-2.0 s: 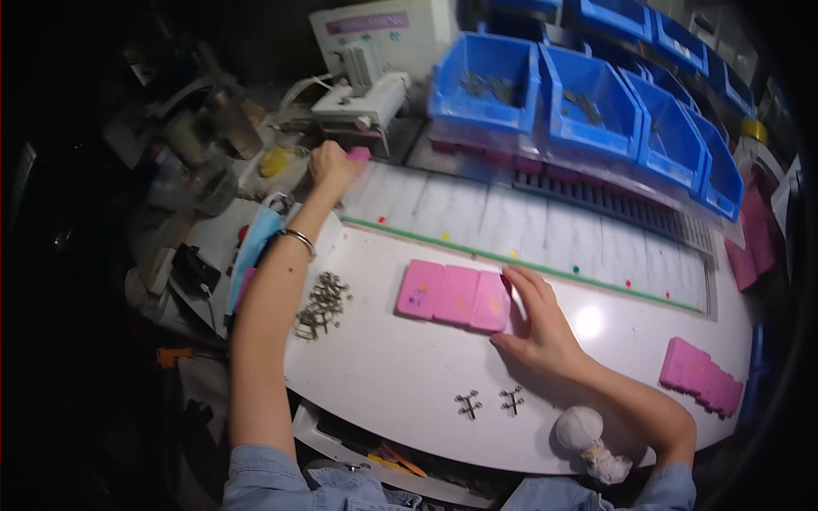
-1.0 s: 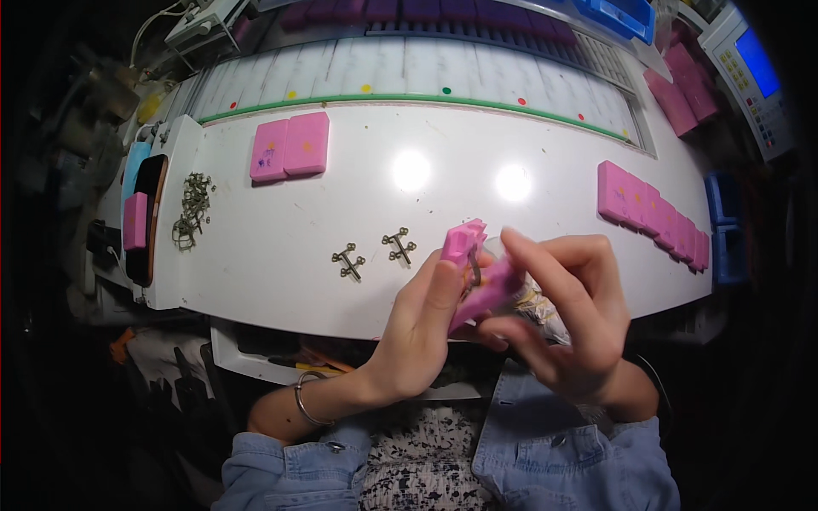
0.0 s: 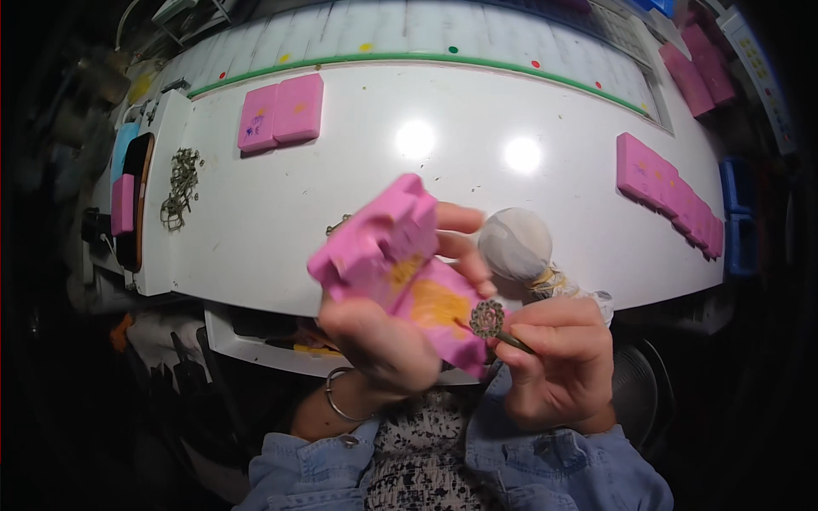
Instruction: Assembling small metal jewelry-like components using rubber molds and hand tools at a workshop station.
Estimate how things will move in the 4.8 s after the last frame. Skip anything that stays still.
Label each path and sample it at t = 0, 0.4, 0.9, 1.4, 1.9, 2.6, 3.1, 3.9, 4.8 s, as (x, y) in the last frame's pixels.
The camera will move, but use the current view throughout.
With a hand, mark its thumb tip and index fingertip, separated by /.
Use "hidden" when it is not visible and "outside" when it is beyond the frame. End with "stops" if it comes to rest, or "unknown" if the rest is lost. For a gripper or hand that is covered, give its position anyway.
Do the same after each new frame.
pink rubber mold with handwriting and flower cavity: (406, 275) (445, 354) (442, 366) (422, 386) (422, 388) (427, 378) (415, 364) (411, 236) (464, 286)
bronze flower-head ring casting: (492, 324) (474, 295) (473, 330) (481, 368) (478, 373) (473, 354) (448, 341) hidden hidden
left hand: (275, 328)/(418, 189) (486, 337)/(487, 299) (496, 351)/(487, 336) (495, 385)/(494, 360) (491, 398)/(499, 371) (485, 375)/(488, 350) (462, 363)/(469, 341) (410, 163)/(435, 170) (410, 266)/(487, 198)
right hand: (485, 347)/(520, 322) (498, 336)/(522, 306) (503, 360)/(508, 345) (523, 375)/(506, 391) (527, 369)/(506, 398) (490, 378)/(500, 354) (498, 377)/(487, 368) outside (489, 192)/(457, 213)

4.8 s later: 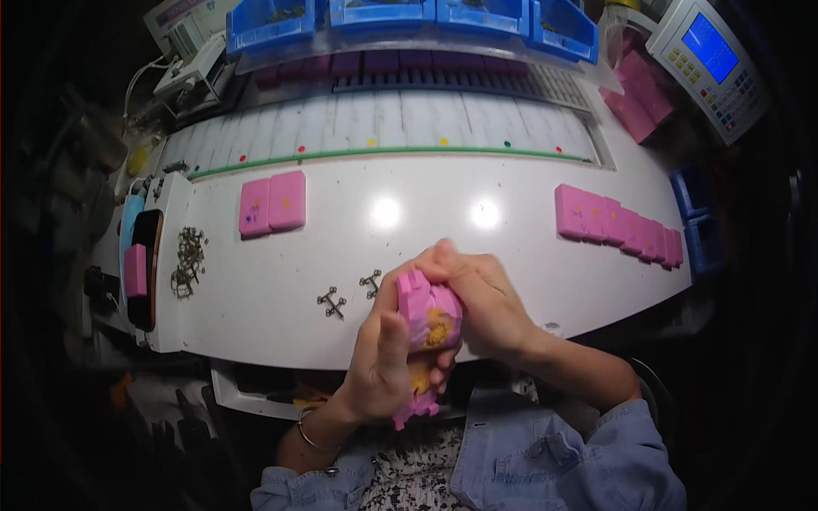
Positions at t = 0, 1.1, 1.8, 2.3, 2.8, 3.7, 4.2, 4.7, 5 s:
pink rubber mold with handwriting and flower cavity: (426, 339) (427, 341) (432, 340) (439, 346) (436, 302) (439, 333) (376, 294) (191, 129) (193, 125)
white cloth powder pouch: hidden (460, 313) (476, 317) (471, 318) (454, 342) (478, 308) stops
left hand: (379, 325)/(435, 274) (396, 278)/(429, 267) (410, 279)/(446, 273) (419, 274)/(452, 267) (413, 294)/(426, 246) (383, 355)/(450, 316) (329, 272)/(391, 271) (202, 136)/(188, 138) (204, 132)/(186, 139)
right hand: (437, 268)/(416, 286) (483, 340)/(468, 296) (495, 347)/(479, 310) (497, 341)/(466, 317) (482, 370)/(452, 329) (462, 331)/(479, 292) (394, 300)/(400, 262) (340, 285)/(331, 265) (340, 273)/(332, 258)

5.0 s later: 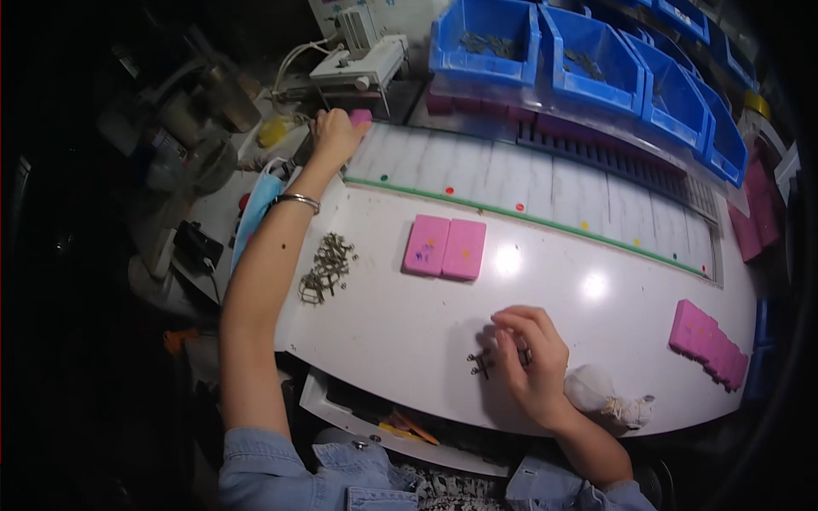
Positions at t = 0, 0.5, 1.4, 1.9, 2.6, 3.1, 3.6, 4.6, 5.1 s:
pink rubber mold with yellow dot: (464, 249) (513, 289) (581, 405) (557, 414) (558, 419) (547, 418) (530, 422) (539, 420) (547, 410)
bronze curved ring casting with stem: hidden hidden (573, 392) (557, 399) (559, 410) (547, 415) (528, 415) (539, 432) (604, 412)
small multicolored rubber mold insert: hidden hidden (566, 404) (550, 412) hidden hidden (522, 425) (533, 434) (596, 417)
left hand: (372, 131)/(349, 131) (514, 306)/(520, 263) (553, 383)/(584, 388) (528, 377)/(569, 394) (543, 389)/(555, 413) (538, 397)/(525, 419) (519, 398)/(509, 416) (530, 388)/(531, 413) (552, 423)/(547, 382)
right hand: (504, 335)/(503, 320) (528, 355)/(541, 322) (575, 436)/(601, 420) (566, 449)/(580, 430) (555, 418)/(579, 395) (554, 414)/(569, 402) (567, 432)/(576, 423) (549, 430)/(559, 420) (622, 401)/(612, 399)

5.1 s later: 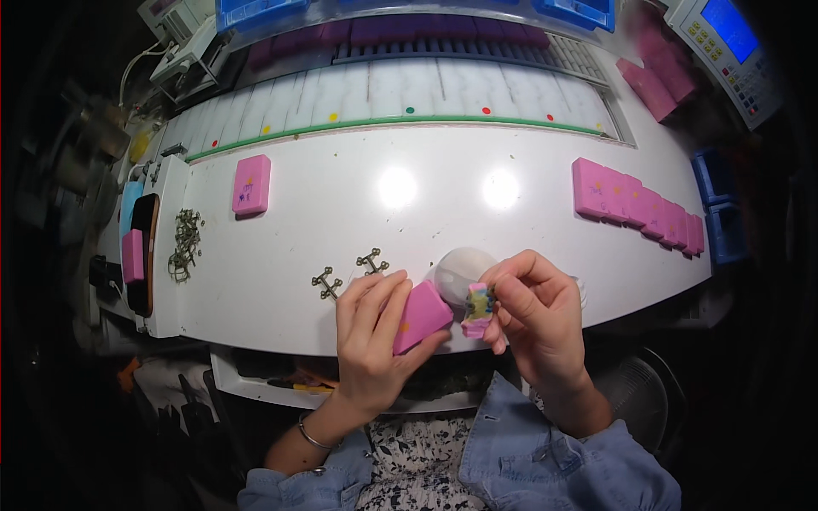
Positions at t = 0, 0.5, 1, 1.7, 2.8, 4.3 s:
bronze curved ring casting with stem: (486, 301) (481, 318) (480, 316) (486, 295) (505, 191) hidden
small multicolored rubber mold insert: (477, 310) (468, 331) (465, 326) (416, 269) (285, 237) hidden
left hand: (443, 332)/(404, 282) (489, 371)/(462, 297) (479, 360)/(458, 286) (390, 285)/(410, 249) (452, 255)/(424, 155) (445, 337)/(407, 279)
right hand: (505, 281)/(493, 281) (504, 300)/(492, 303) (502, 303)/(492, 305) (508, 282)/(496, 284) (548, 234)/(580, 155) outside

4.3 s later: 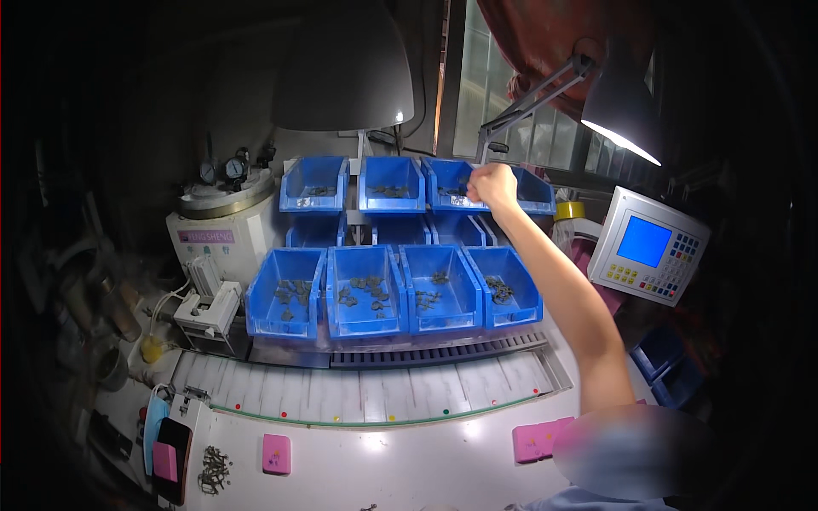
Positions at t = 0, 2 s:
right hand: (476, 179)/(474, 178) (481, 482)/(479, 472)

